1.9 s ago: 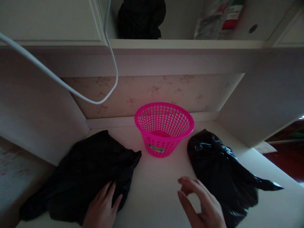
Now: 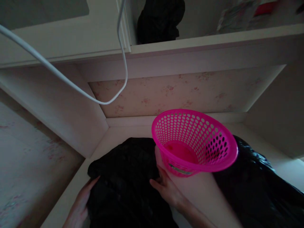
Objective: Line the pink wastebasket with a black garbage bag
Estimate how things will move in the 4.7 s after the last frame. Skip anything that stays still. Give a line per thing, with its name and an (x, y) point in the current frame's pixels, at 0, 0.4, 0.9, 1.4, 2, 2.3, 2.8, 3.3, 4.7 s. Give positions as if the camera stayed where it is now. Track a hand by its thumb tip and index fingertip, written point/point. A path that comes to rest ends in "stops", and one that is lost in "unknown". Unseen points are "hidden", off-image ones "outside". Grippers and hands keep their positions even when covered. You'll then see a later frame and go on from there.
black garbage bag: (127, 185) (124, 178) (115, 151) (169, 103) (184, 105) (179, 131) (186, 125) (182, 126) (186, 145)
left hand: (102, 176)/(105, 173) (116, 197)/(112, 173) unknown
right hand: (151, 180)/(154, 163) (126, 221)/(130, 165) (143, 172)/(127, 156) (202, 101)/(193, 104) (196, 117)/(190, 115) (195, 145)/(187, 146) (232, 142)/(213, 132) (205, 109)/(202, 108) (235, 118)/(230, 120)

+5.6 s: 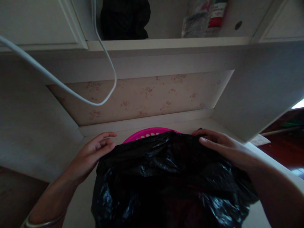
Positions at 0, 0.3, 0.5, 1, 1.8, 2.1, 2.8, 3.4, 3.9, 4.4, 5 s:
black garbage bag: (166, 182) (166, 185) (163, 182) (164, 187) (159, 184) (157, 182) (151, 179) (152, 171) (143, 183) (147, 176) (136, 172)
pink plastic wastebasket: (151, 138) hidden hidden hidden hidden (157, 186) (152, 183) (153, 176) (143, 185) (147, 180) (136, 176)
left hand: (115, 141)/(115, 136) (120, 134)/(117, 129) (128, 133)/(126, 130) (113, 139)/(113, 140) unknown
right hand: (197, 137)/(190, 136) (193, 137)/(194, 140) (183, 136)/(185, 139) (200, 135)/(196, 129) unknown

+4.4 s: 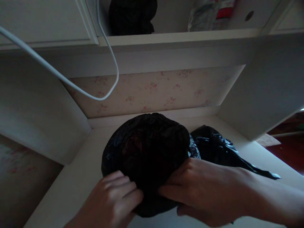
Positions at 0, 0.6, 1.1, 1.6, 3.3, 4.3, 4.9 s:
black garbage bag: (148, 161) (138, 158) (140, 161) (139, 164) (137, 165) (134, 167) (134, 162)
pink plastic wastebasket: (148, 165) (139, 161) (140, 164) (140, 167) (137, 168) (134, 170) (134, 166)
left hand: (130, 191)/(137, 203) (158, 196)/(166, 182) (133, 208)/(140, 182) (101, 196)/(127, 187) (112, 193)/(122, 168) (118, 207)/(128, 176) (141, 194)/(140, 191)
right hand: (180, 217)/(159, 198) (172, 186)/(170, 180) (175, 211)/(151, 181) (177, 222)/(151, 189) (178, 196)/(159, 179) (165, 185)/(147, 167) (155, 181)/(167, 174)

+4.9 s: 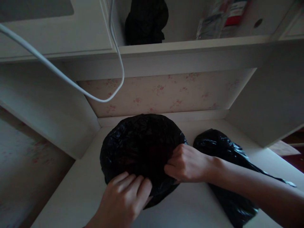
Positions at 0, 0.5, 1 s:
black garbage bag: (143, 158) (145, 168) (141, 164)
pink plastic wastebasket: (143, 161) (145, 170) (141, 167)
left hand: (151, 186)/(149, 185) (116, 202)/(122, 181) (147, 195)/(146, 199)
right hand: (163, 177)/(174, 172) (176, 223)/(162, 177) (165, 208)/(169, 180)

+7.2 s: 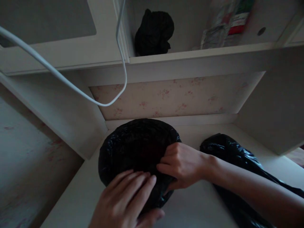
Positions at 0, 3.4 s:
black garbage bag: (140, 161) (160, 164)
pink plastic wastebasket: (140, 165) (160, 166)
left hand: (152, 202)/(150, 176) (135, 137)/(136, 134)
right hand: (161, 192)/(163, 172) (220, 150)/(204, 149)

